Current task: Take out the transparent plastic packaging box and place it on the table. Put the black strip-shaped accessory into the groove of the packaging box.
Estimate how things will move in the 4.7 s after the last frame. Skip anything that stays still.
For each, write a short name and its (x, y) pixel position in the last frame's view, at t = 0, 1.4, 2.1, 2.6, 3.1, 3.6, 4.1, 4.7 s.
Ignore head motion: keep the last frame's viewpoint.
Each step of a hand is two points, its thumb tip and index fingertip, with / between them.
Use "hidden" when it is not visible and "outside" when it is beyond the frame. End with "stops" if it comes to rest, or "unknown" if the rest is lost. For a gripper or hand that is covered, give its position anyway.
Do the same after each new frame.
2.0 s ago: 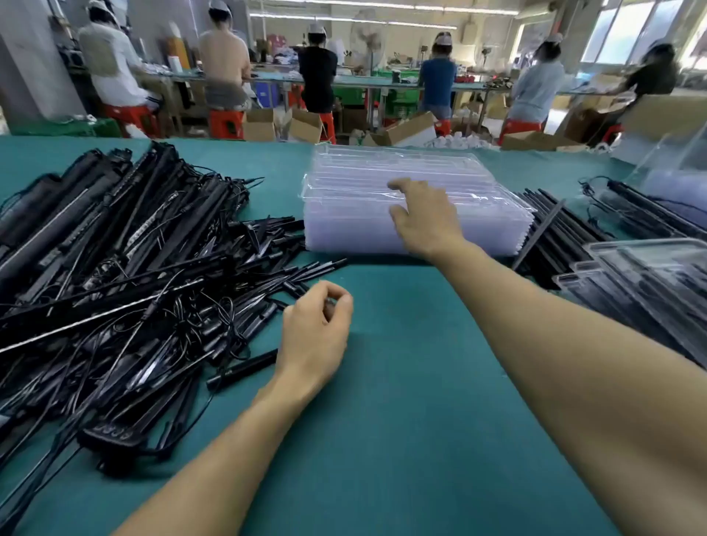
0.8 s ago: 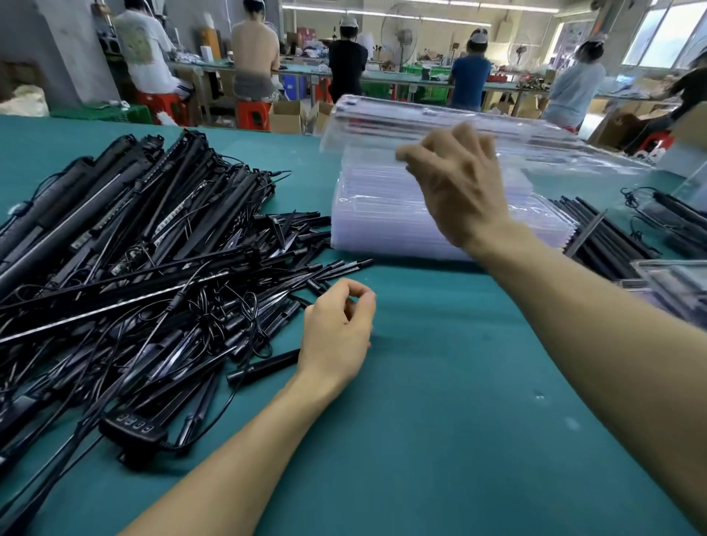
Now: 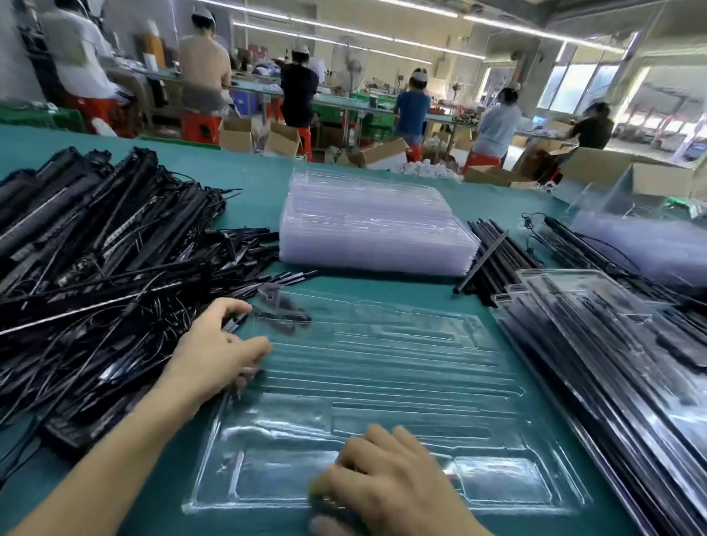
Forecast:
clear plastic packaging tray: (387, 398) (374, 372) (359, 359) (359, 359) (359, 359) (368, 357) (361, 361) (367, 367)
long black rod: (482, 262) hidden (340, 303) (326, 198) (333, 325) (404, 316) (381, 347) (372, 361)
left hand: (273, 344)/(256, 313) (294, 354)/(275, 327) (324, 282)/(340, 300) (304, 239)/(316, 227) (349, 334)/(362, 294) (245, 332)/(244, 312) (244, 344)/(243, 339) (276, 341)/(241, 342)
right hand: (306, 513)/(323, 505) (514, 260)/(509, 251) (464, 382)/(455, 366) (425, 349)/(419, 345) (440, 315)/(437, 311) (517, 319)/(511, 319) (486, 328)/(484, 324) (463, 348)/(481, 348)

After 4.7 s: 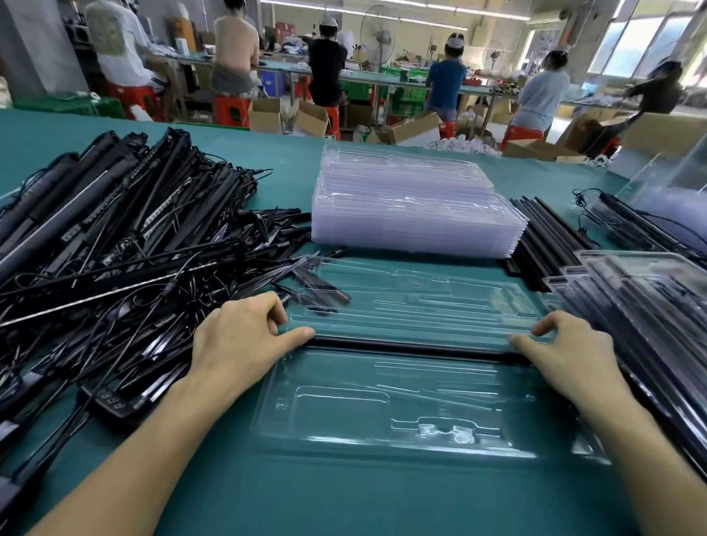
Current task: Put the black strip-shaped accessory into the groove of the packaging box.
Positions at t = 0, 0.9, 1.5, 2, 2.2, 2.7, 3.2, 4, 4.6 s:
clear plastic packaging tray: (414, 356) (414, 357) (422, 346) (413, 353) (410, 350) (425, 366) (418, 368) (417, 367) (419, 355)
short black pointed stake: hidden hidden (307, 256) (322, 265) (326, 262) (480, 279) (488, 390) (484, 402) (487, 397)
left hand: (312, 324)/(277, 324) (315, 328)/(286, 325) (313, 341)/(283, 327) (314, 338)/(282, 329) (313, 340)/(281, 329) (309, 336)/(281, 326) (305, 335)/(278, 328) (305, 335)/(278, 328) (302, 280)/(283, 294)
right hand: (510, 336)/(529, 336) (480, 294)/(486, 300) (333, 263)/(325, 252) (348, 262)/(335, 255) (344, 255)/(341, 253) (491, 290)/(482, 271) (500, 397)/(487, 380) (508, 404)/(485, 398) (507, 393)/(501, 368)

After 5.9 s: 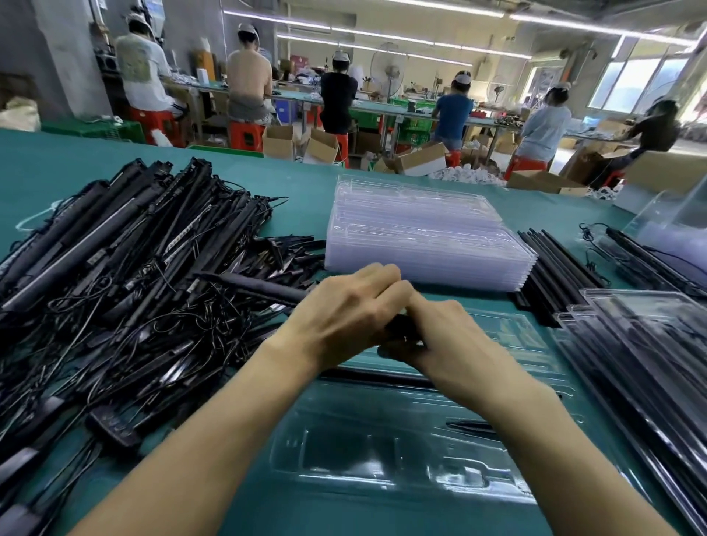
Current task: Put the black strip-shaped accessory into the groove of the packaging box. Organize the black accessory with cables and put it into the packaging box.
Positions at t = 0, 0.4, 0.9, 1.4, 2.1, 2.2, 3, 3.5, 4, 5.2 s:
black LED light bars with cable: (304, 297) (391, 251) (598, 249) (470, 278) outside outside (451, 338) (451, 316) (683, 192) (424, 290)
left hand: (382, 302)/(391, 296) (418, 328)/(375, 305) (373, 323)/(372, 358) (439, 291)/(438, 295) (453, 495)/(463, 486) outside/(507, 452) (421, 155)/(426, 149) (393, 191)/(386, 194) (437, 284)/(436, 387) (396, 257)/(415, 268)
right hand: (377, 343)/(377, 310) (428, 324)/(417, 332) (538, 280)/(541, 274) (416, 289)/(417, 281) (551, 248)/(560, 225) (596, 214)/(593, 209) (329, 414)/(402, 324) (329, 446)/(364, 338) (508, 207)/(547, 199) (333, 346)/(378, 298)

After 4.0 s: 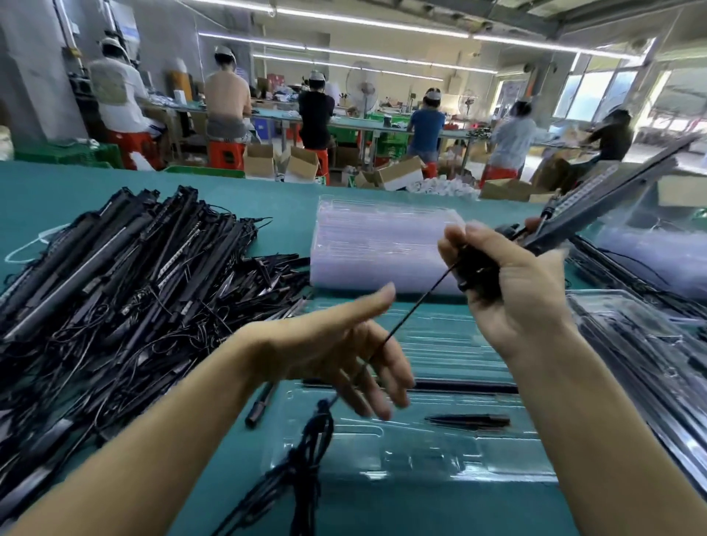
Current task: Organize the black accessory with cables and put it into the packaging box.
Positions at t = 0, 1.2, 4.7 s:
black LED light bars with cable: (563, 221) (397, 299) hidden
left hand: (402, 295)/(409, 381) (372, 272)/(390, 281) unknown
right hand: (460, 228)/(495, 217) (321, 353)/(358, 309) unknown

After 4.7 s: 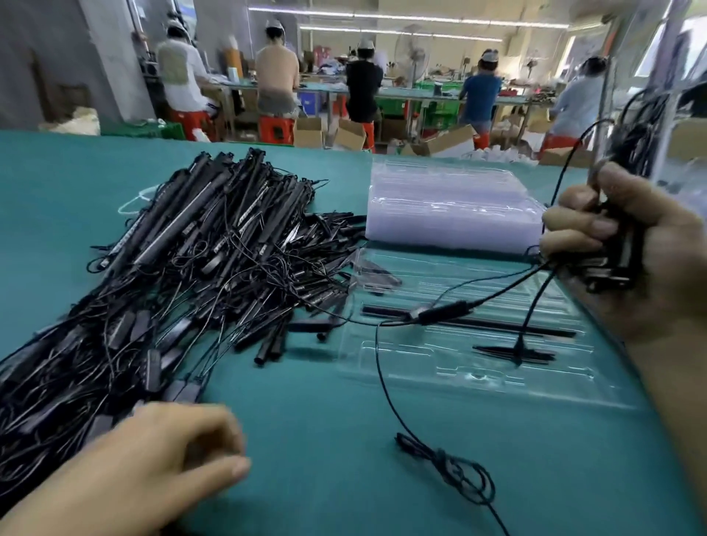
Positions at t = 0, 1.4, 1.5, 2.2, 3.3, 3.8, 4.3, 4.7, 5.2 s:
black LED light bars with cable: hidden hidden (669, 199) (467, 212) hidden hidden hidden hidden hidden
black USB cable with inline controller: (442, 459) (388, 407) (394, 409) (407, 405) hidden hidden hidden hidden hidden

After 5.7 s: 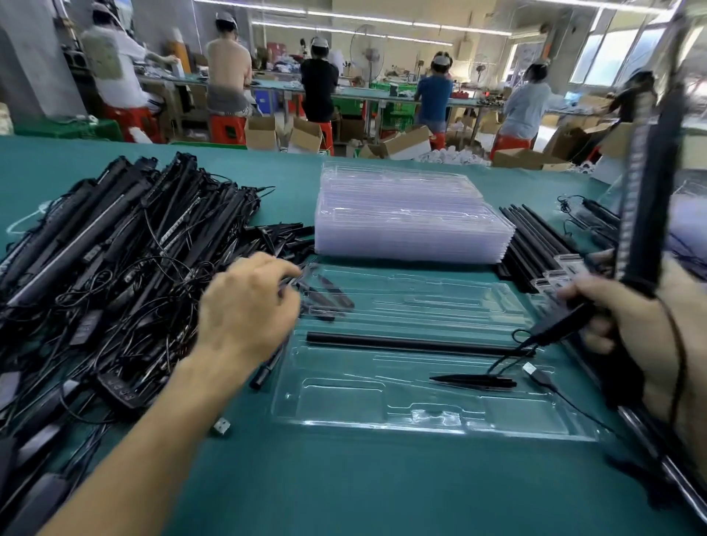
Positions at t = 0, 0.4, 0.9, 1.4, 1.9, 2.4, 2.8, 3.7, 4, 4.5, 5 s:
black LED light bars with cable: hidden (445, 306) (461, 333) (511, 302) (484, 326) (474, 343) (464, 340) (353, 248) (382, 259) (410, 318) (420, 324)
clear package filled with black parts: (648, 321) (648, 321) (648, 321) (648, 321) (648, 321) (648, 321) (648, 321) (648, 321) (648, 321) (661, 343) (654, 334)

